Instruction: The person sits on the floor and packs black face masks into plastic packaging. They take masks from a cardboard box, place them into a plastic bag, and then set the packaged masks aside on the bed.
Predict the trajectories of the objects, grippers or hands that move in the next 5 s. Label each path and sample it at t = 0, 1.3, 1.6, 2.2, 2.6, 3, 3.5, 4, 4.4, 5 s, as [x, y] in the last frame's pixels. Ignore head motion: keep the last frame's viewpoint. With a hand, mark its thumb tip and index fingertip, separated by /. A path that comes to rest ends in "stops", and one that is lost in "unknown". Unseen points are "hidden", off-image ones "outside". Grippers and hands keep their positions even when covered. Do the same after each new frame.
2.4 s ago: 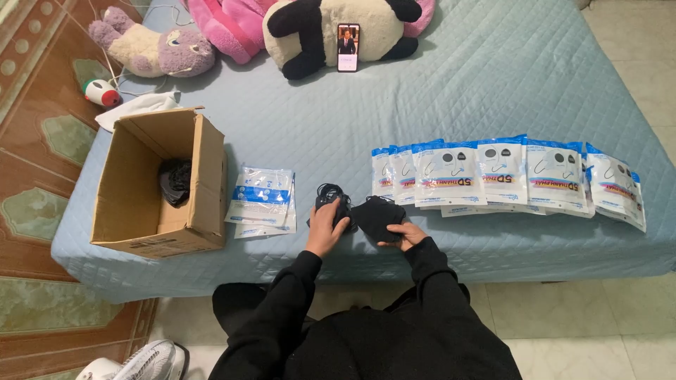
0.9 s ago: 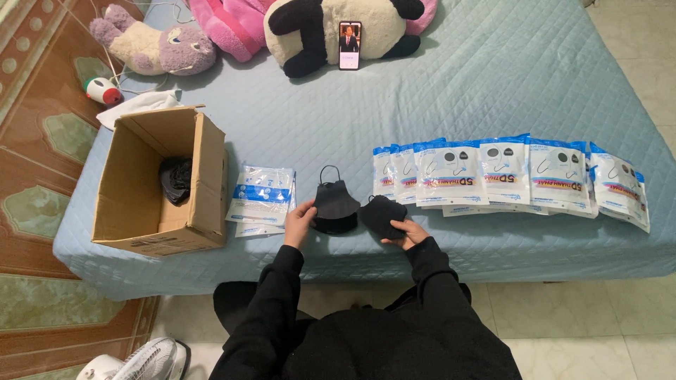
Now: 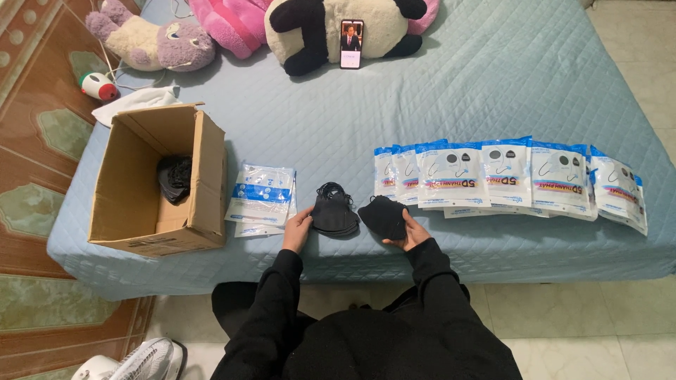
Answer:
black face mask: hidden hidden hidden [353, 206] [318, 184] [329, 208] [333, 215] [333, 215] [333, 215] [324, 210]
left hand: [310, 217]/[315, 206] [361, 223]/[355, 206] [362, 224]/[359, 212] [332, 210]/[331, 205] [303, 197]/[299, 195] [309, 218]/[309, 206] [312, 221]/[312, 209] [311, 221]/[312, 208] [309, 218]/[310, 205] [366, 222]/[359, 203]
right hand: [402, 207]/[384, 211] [389, 218]/[379, 224] [389, 218]/[379, 222] [391, 217]/[380, 216] [393, 215]/[381, 217] [401, 206]/[383, 211] [404, 204]/[384, 209] [405, 204]/[384, 209] [393, 213]/[381, 218] [388, 218]/[379, 221]

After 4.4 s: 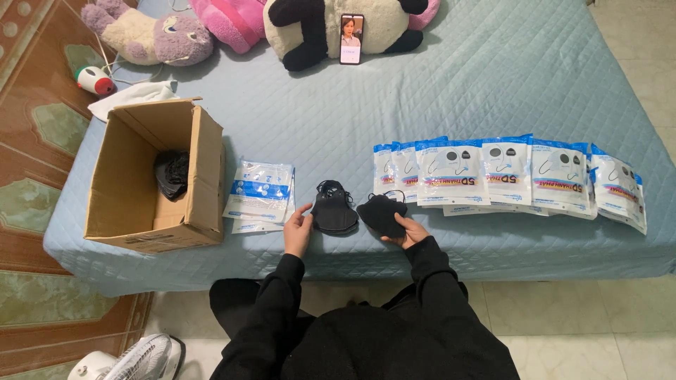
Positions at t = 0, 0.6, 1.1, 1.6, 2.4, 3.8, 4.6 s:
black face mask: hidden hidden hidden [373, 211] [331, 213] [324, 208] [324, 208]
left hand: [309, 216]/[310, 204] [367, 221]/[360, 202] [366, 222]/[363, 209] [351, 217]/[350, 214] [309, 218]/[308, 209] [346, 216]/[342, 201] [362, 221]/[359, 205]

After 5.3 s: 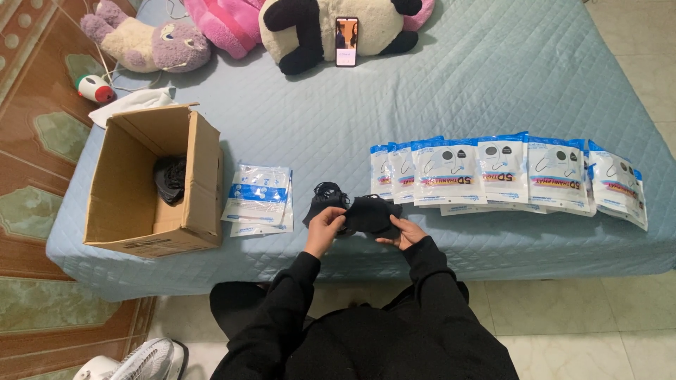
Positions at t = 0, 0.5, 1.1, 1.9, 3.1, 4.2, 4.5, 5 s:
black face mask: [367, 212] [327, 211] [328, 213] [329, 214] [322, 214] stops
black face mask: hidden hidden hidden hidden hidden hidden [369, 211] [336, 196]
left hand: [343, 218]/[345, 213] [305, 217]/[305, 209] [308, 219]/[309, 210] [311, 217]/[312, 207] [361, 222]/[358, 214] [349, 223]/[351, 213] [348, 221]/[347, 219] [313, 199]/[313, 197]

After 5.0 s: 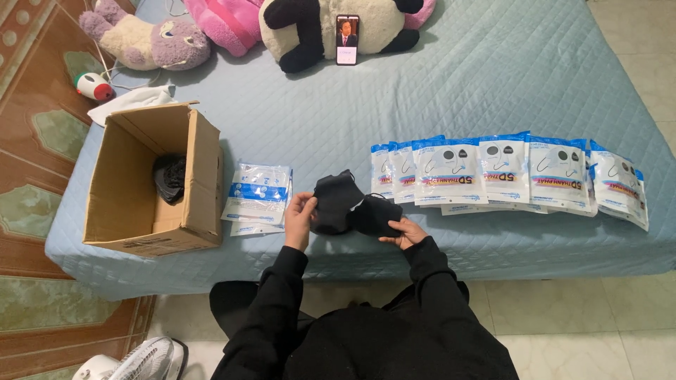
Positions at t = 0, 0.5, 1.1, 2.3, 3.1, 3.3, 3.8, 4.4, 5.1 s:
black face mask: [337, 196] [329, 214] [333, 215] [332, 224] hidden hidden hidden hidden hidden
black face mask: hidden hidden hidden [336, 196] [330, 215] stops
left hand: [314, 199]/[314, 196] [307, 213]/[307, 210] [324, 213]/[320, 208] [311, 201]/[313, 195] [305, 218]/[302, 210] [306, 216]/[306, 207] [359, 227]/[352, 208] [357, 224]/[349, 205] [361, 225]/[355, 223]
right hand: [387, 221]/[377, 216] [389, 220]/[380, 215] [387, 222]/[378, 217] [393, 212]/[379, 213] [402, 205]/[381, 209] [398, 207]/[380, 210] [392, 213]/[378, 211] stops

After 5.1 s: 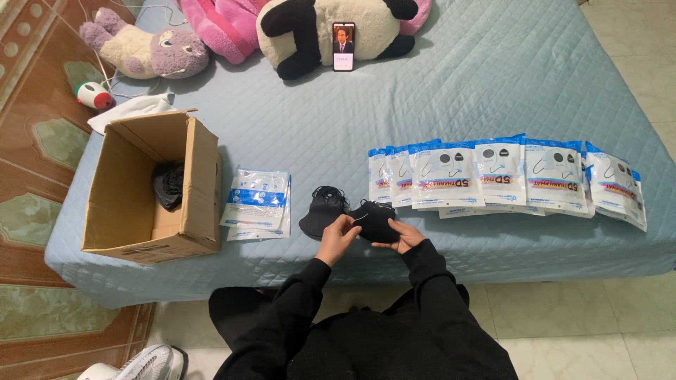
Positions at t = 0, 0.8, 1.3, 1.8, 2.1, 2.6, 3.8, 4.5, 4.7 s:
black face mask: hidden [327, 198] [325, 217] [325, 219] [325, 219] [325, 219] [325, 219] hidden hidden
black face mask: hidden hidden hidden hidden hidden hidden [321, 193] [325, 218] [327, 219]
left hand: [360, 229]/[353, 227] [308, 207]/[306, 202] [305, 225]/[304, 214] [304, 222]/[298, 211] [334, 222]/[331, 211] [354, 225]/[346, 209] [305, 205]/[301, 201] [305, 224]/[297, 213] [313, 220]/[308, 209]

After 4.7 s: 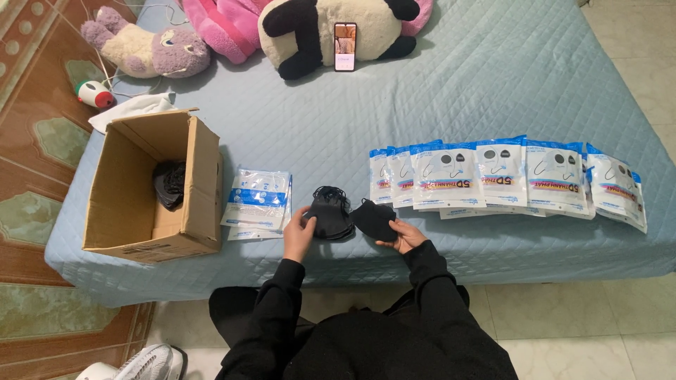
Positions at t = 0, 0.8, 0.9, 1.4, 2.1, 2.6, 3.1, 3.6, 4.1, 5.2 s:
stack of black face masks: [374, 222] [374, 222] [374, 223] [375, 222] [379, 224] [376, 219] [375, 220] [374, 222] [376, 219] [362, 252]
black face mask: hidden hidden hidden hidden [347, 207] [327, 218] [330, 219] [321, 217] stops
left hand: [315, 220]/[310, 209] [357, 226]/[351, 209] [358, 227]/[352, 208] [358, 228]/[351, 207] [325, 211]/[327, 199] [305, 223]/[305, 213] [313, 218]/[310, 208] [353, 228]/[349, 209] [361, 230]/[356, 210] [345, 242]/[343, 245]
right hand: [390, 220]/[379, 216] [388, 221]/[380, 218] [388, 221]/[380, 218] [387, 221]/[378, 218] [388, 222]/[379, 219] [390, 219]/[379, 216] [389, 220]/[379, 216] [388, 220]/[378, 219] [386, 220]/[377, 217] [375, 250]/[368, 253]

